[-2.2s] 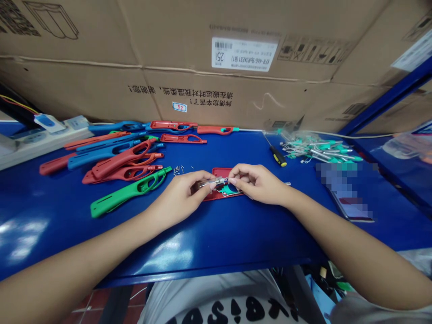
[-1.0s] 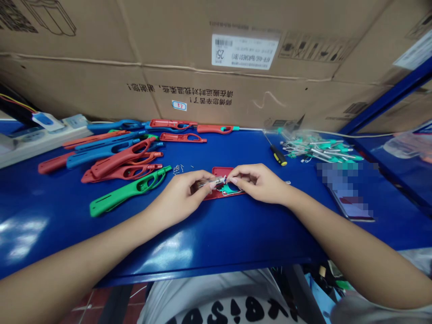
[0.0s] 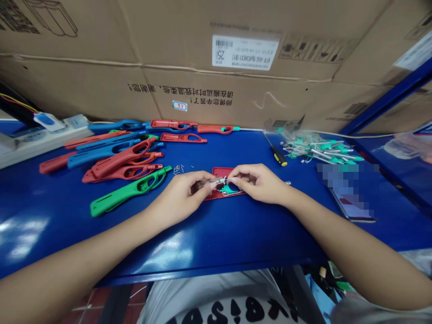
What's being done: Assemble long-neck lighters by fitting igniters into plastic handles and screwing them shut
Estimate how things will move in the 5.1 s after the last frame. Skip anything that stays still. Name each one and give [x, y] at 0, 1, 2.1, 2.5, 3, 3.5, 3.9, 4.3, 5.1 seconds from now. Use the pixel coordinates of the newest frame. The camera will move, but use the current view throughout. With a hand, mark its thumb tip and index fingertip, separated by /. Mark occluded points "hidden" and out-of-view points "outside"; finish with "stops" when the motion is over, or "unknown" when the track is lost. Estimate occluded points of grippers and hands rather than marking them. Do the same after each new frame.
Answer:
left hand: [218, 184]/[220, 187] [218, 188]/[225, 188] [219, 186]/[226, 182] [218, 186]/[225, 185] [213, 191]/[218, 189] [213, 193]/[217, 192] [210, 191]/[216, 191] [209, 192]/[214, 192] [205, 192]/[212, 192]
right hand: [230, 181]/[229, 185] [229, 182]/[231, 187] [226, 176]/[230, 183] [226, 177]/[230, 183] [230, 174]/[230, 180] [231, 185]/[226, 187] [232, 191]/[220, 192] stops

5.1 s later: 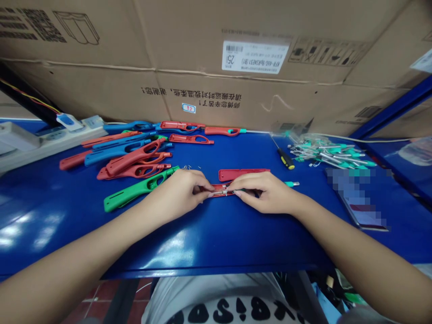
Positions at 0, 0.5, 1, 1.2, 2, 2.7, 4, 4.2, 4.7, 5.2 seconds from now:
red lighter body with green trigger and metal neck: [231, 192] [230, 191] [229, 191] [230, 191] [234, 192] [238, 191] stops
left hand: [212, 192]/[218, 193] [209, 191]/[218, 192] [216, 196]/[220, 195] [217, 196]/[220, 195] [217, 194]/[221, 194] [226, 205]/[240, 198] [224, 206]/[238, 202] [224, 206]/[236, 201] [223, 201]/[233, 198] [224, 200]/[239, 198]
right hand: [239, 194]/[226, 195] [238, 195]/[225, 193] [239, 198]/[226, 196] [238, 195]/[226, 195] [247, 193]/[244, 192] [248, 193]/[244, 194] [247, 192]/[247, 195] [246, 193]/[248, 195] [255, 179]/[249, 178] [250, 192]/[250, 191]

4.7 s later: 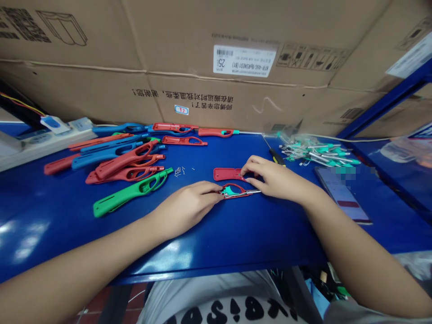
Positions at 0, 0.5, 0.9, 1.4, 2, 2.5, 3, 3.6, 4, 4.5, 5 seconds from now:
red lighter body with green trigger and metal neck: [233, 191] [232, 191] [230, 192] [230, 191] [228, 194] [226, 197] [225, 197] [225, 198] [226, 198] [225, 194] [229, 192]
right hand: [248, 179]/[242, 178] [243, 192]/[243, 191] [239, 193]/[240, 196] [239, 193]/[238, 198] [238, 196]/[237, 202] [235, 199]/[233, 206] [234, 200]/[236, 207] [233, 200]/[236, 207] [235, 200]/[239, 207] [237, 196]/[238, 202] [238, 194]/[238, 200]

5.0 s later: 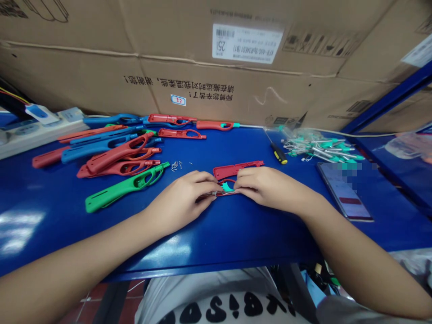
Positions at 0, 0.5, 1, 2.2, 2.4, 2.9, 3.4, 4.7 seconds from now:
red handle cover half: [236, 168] [236, 168] [236, 168] [236, 168] [236, 169] [229, 162] [224, 180] [222, 185]
left hand: [215, 195]/[227, 194] [215, 196]/[231, 196] [216, 195]/[231, 196] [213, 195]/[230, 196] [214, 194]/[230, 194] [215, 187]/[227, 177] [214, 190]/[218, 176] [209, 193]/[212, 186]
right hand: [237, 190]/[237, 196] [236, 190]/[235, 194] [239, 190]/[239, 196] [246, 195]/[241, 200] [254, 176]/[248, 174] [249, 163]/[246, 165] [233, 180]/[228, 172] [231, 193]/[225, 180]

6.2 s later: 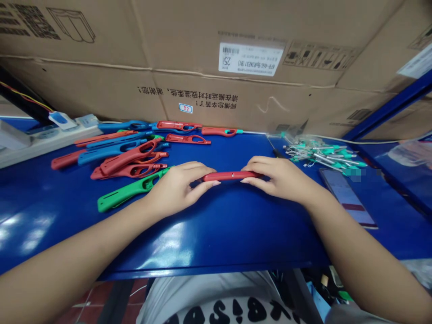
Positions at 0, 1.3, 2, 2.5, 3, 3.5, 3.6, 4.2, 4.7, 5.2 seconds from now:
red lighter body with green trigger and metal neck: [228, 178] [229, 180] [224, 178] [222, 174] [223, 184] [223, 191] [224, 192] [228, 187] [231, 188] [230, 195]
red handle cover half: [228, 175] [228, 177] [224, 176] [221, 173] [222, 182] [222, 189] [223, 190] [227, 185] [229, 186] [229, 193]
black and yellow screwdriver: [277, 154] [277, 154] [277, 154] [277, 154] [277, 154] [277, 154] [277, 154] [277, 154] [283, 152] [223, 172]
left hand: [217, 183]/[219, 178] [221, 190]/[218, 182] [211, 183]/[215, 176] [208, 180]/[212, 171] [214, 189]/[216, 182] [212, 193]/[213, 189] [215, 194]/[215, 190] [217, 192]/[221, 181] [215, 197]/[219, 187] [220, 204]/[224, 191]
right hand: [245, 180]/[243, 177] [248, 181]/[244, 174] [258, 173]/[254, 153] [261, 168]/[260, 170] [239, 184]/[235, 178] [238, 192]/[236, 195] [239, 193]/[238, 197] [254, 177]/[259, 172] [279, 156]/[281, 153] [236, 169]/[229, 169]

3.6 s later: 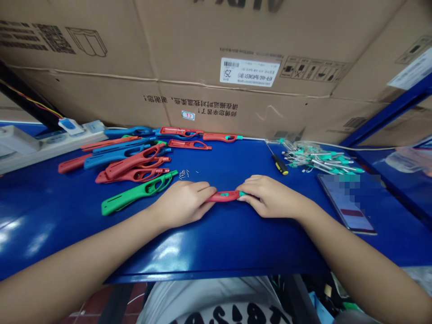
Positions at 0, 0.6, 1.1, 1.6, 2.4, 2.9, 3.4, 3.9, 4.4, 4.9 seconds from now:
red lighter body with green trigger and metal neck: [225, 196] [229, 192] [231, 192] [231, 199] [241, 197] [244, 207] stops
red handle cover half: [224, 194] [228, 190] [230, 190] [229, 197] [239, 196] [243, 205] stops
black and yellow screwdriver: [280, 165] [280, 165] [281, 158] [232, 176] [263, 148] [263, 159] [260, 164] [261, 160] stops
left hand: [216, 198]/[216, 194] [218, 196]/[221, 186] [216, 201]/[220, 191] [221, 208]/[225, 196] [229, 211]/[232, 194] [225, 214]/[235, 200] [226, 218]/[235, 202] [228, 205]/[234, 195] [227, 201]/[230, 201] [226, 200]/[230, 201]
right hand: [240, 198]/[238, 202] [254, 182]/[259, 177] [279, 161]/[280, 159] [236, 174]/[229, 174] [270, 132]/[262, 140] [266, 138]/[263, 151] [257, 147]/[258, 161] [268, 136]/[260, 150] [273, 135]/[260, 150] [274, 136]/[262, 150]

